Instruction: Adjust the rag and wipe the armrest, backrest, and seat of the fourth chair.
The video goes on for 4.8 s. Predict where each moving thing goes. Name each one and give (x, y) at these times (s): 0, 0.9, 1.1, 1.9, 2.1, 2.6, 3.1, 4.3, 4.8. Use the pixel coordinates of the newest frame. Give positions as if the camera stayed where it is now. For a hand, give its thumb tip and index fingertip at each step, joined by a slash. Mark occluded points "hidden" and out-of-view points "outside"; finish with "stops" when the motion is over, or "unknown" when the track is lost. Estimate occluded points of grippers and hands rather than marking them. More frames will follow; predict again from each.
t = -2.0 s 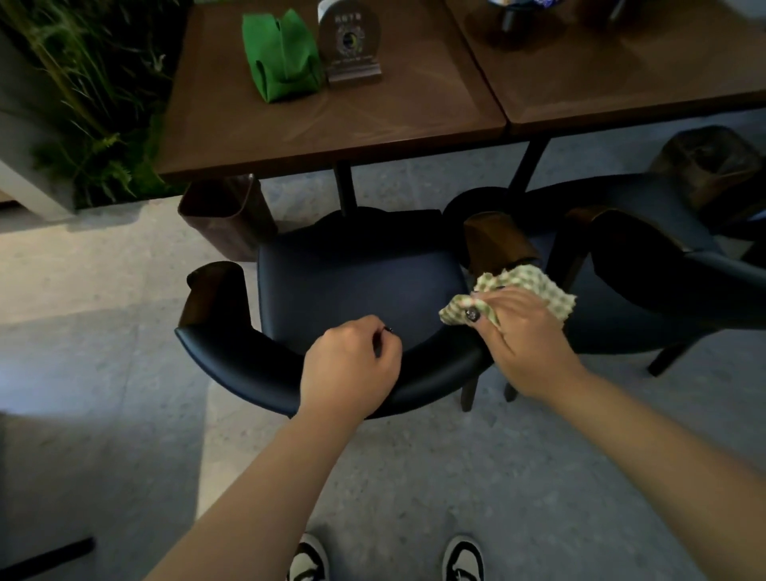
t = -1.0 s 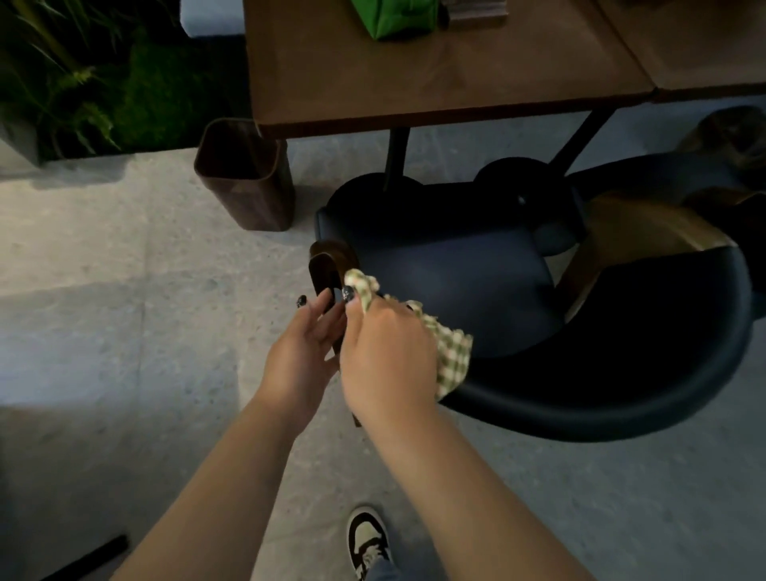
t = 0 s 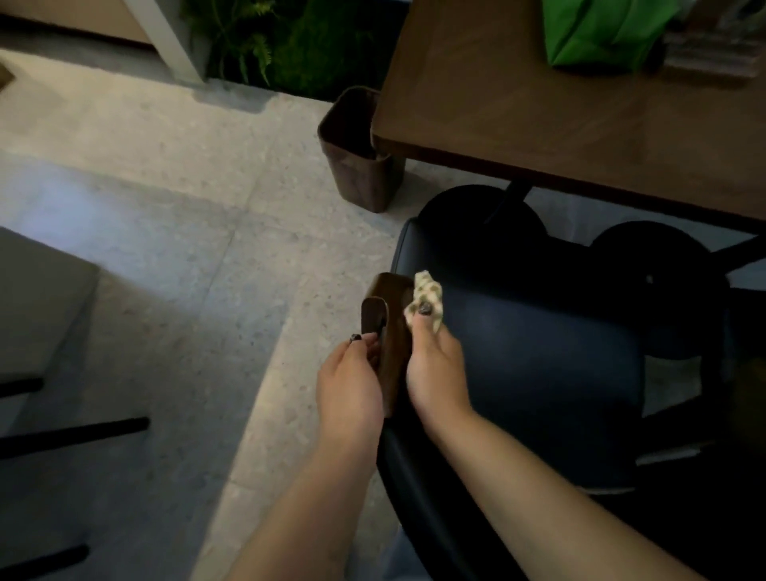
green and white checkered rag: (425, 300) (346, 353) (358, 355) (429, 297) (429, 350) (428, 368) (443, 430) (502, 440) (460, 426)
left hand: (367, 344)/(391, 332) (303, 381)/(309, 367) (301, 378)/(308, 363) (373, 327)/(391, 348) (374, 328)/(382, 365) (390, 363)/(397, 345) (375, 371)/(413, 414) (369, 368)/(390, 376) (368, 370)/(387, 374)
right hand: (413, 311)/(395, 307) (350, 357)/(361, 354) (353, 353)/(373, 344) (416, 297)/(393, 309) (424, 335)/(407, 354) (417, 378)/(407, 391) (432, 438)/(411, 463) (491, 412)/(482, 434) (450, 438)/(467, 485)

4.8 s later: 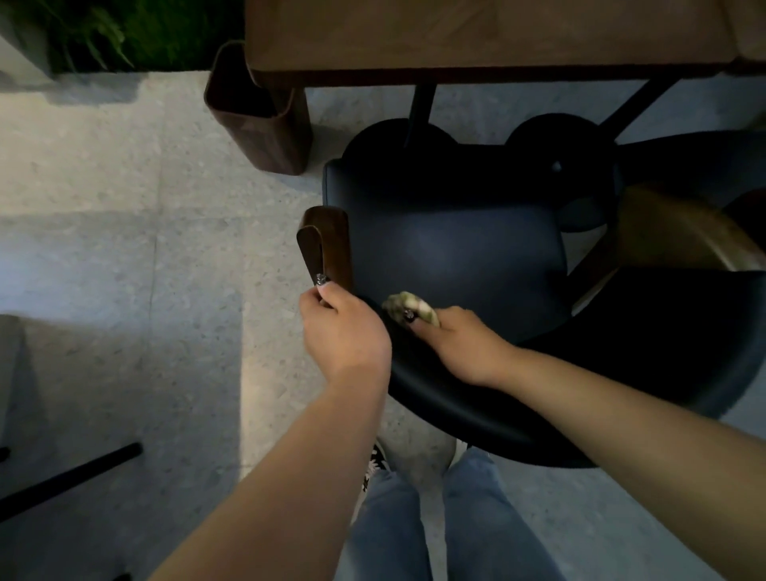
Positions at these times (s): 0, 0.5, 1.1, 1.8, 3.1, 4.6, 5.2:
green and white checkered rag: (410, 309) (462, 304) (470, 342) (438, 326) (689, 291) (580, 295) (553, 321)
left hand: (317, 286)/(337, 288) (329, 309)/(335, 317) (344, 325)/(340, 332) (367, 343)/(366, 353) (464, 327)/(444, 353) (459, 332)/(446, 344) (463, 335)/(447, 346)
right hand: (406, 322)/(428, 350) (450, 288)/(460, 314) (444, 354)/(440, 364) (441, 334)/(449, 338) (736, 312)/(663, 312) (593, 287)/(597, 284) (463, 335)/(466, 333)

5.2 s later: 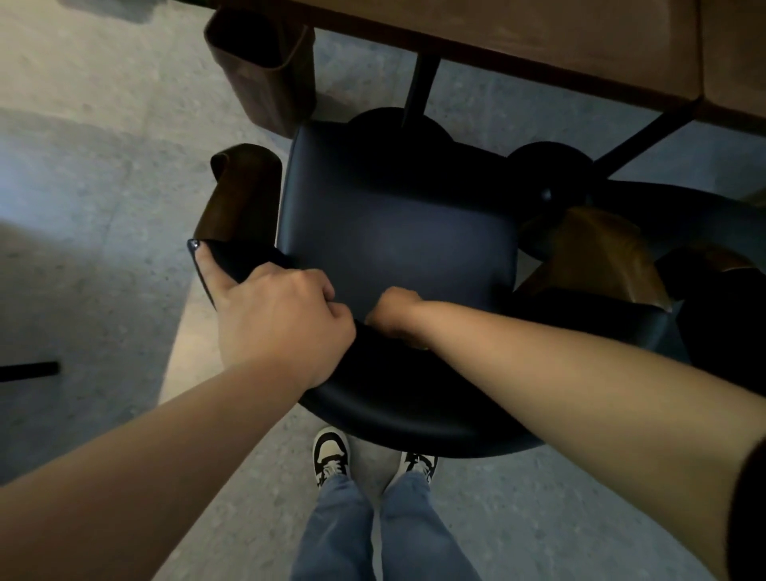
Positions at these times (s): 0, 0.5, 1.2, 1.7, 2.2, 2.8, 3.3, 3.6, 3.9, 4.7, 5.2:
green and white checkered rag: (463, 321) (425, 337) (479, 327) (442, 369) (451, 369) (364, 366) (355, 372) (345, 374) (247, 432) (257, 305) (268, 290)
left hand: (331, 293)/(325, 308) (338, 292)/(322, 317) (327, 295)/(327, 315) (322, 296)/(329, 303) (330, 284)/(323, 308) (328, 270)/(313, 237) (335, 273)/(319, 276) (286, 239)/(297, 268) (227, 190)/(256, 243) (151, 158)/(230, 248) (145, 162)/(238, 256)
right hand: (371, 314)/(379, 315) (450, 340)/(413, 346) (404, 333)/(405, 340) (438, 408)/(389, 370) (417, 359)/(419, 376) (351, 353)/(372, 398) (336, 368)/(366, 385) (334, 372)/(364, 382) (257, 445)/(237, 413) (201, 318)/(200, 275) (252, 311)/(251, 282)

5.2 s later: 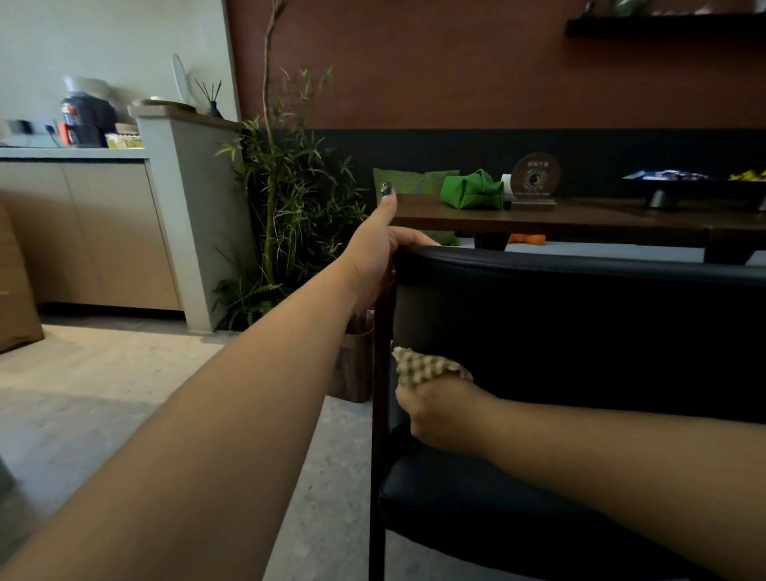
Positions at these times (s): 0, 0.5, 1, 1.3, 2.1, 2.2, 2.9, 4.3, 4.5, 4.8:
green and white checkered rag: (427, 368) (431, 371) (458, 283) (457, 401) (488, 378) (543, 306) (562, 306) (565, 311) (567, 306) (578, 291)
left hand: (389, 195)/(438, 258) (405, 198)/(437, 254) (431, 230)/(441, 258) (431, 228)/(439, 259) (431, 231)/(424, 264) (452, 227)/(457, 266) (502, 228)/(480, 258) (506, 230)/(481, 257) (506, 230)/(480, 262) (504, 230)/(482, 268)
right hand: (409, 395)/(404, 369) (426, 398)/(421, 378) (461, 333)/(446, 310) (458, 452)/(458, 444) (468, 427)/(441, 407) (495, 376)/(458, 345) (544, 336)/(533, 306) (541, 333)/(529, 322) (550, 328)/(541, 303) (547, 323)/(536, 307)

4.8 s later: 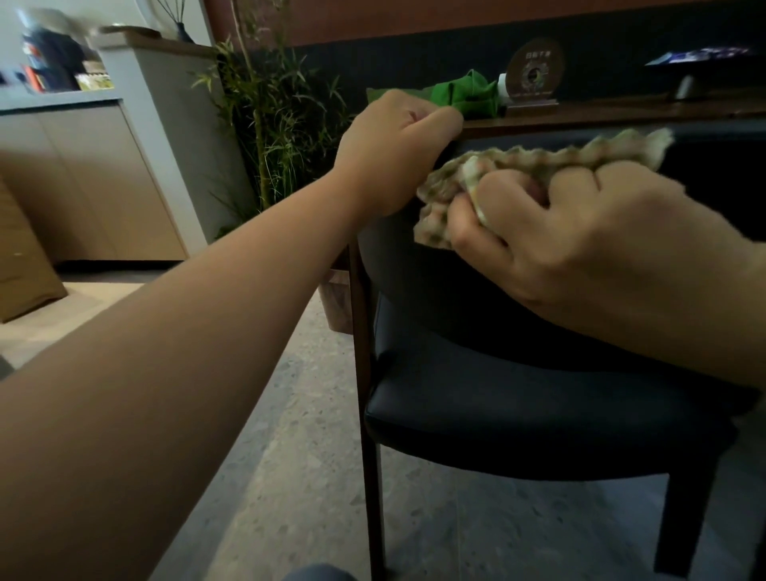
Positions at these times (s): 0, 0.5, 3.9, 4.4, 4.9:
green and white checkered rag: (521, 180) (492, 252) outside outside outside
left hand: (453, 121)/(423, 167) (457, 117)/(421, 157) (598, 142)/(600, 184) (601, 148)/(642, 191) (612, 143)/(626, 186)
right hand: (483, 220)/(479, 206) (466, 269)/(478, 266) outside outside outside

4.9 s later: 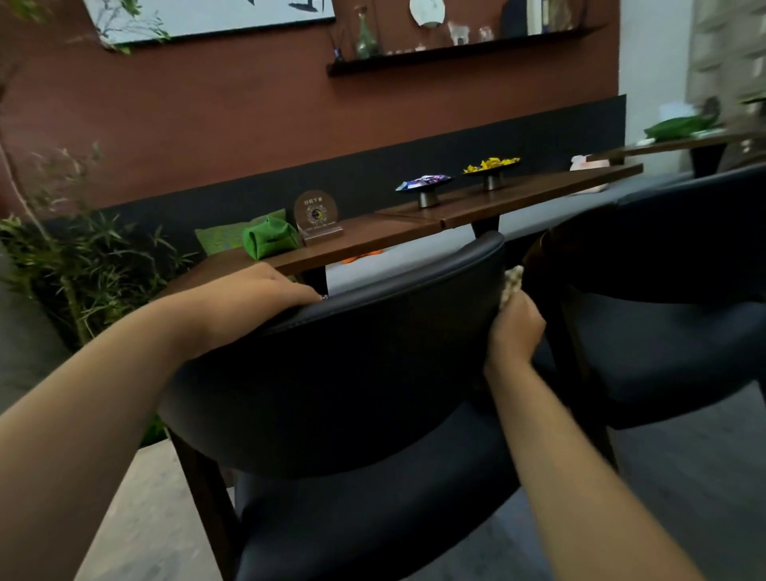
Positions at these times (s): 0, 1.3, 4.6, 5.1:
green and white checkered rag: (511, 285) (375, 373) hidden (470, 378)
left hand: (317, 300)/(320, 336) (321, 301)/(299, 342) unknown
right hand: (515, 293)/(496, 288) (346, 383)/(364, 335) unknown

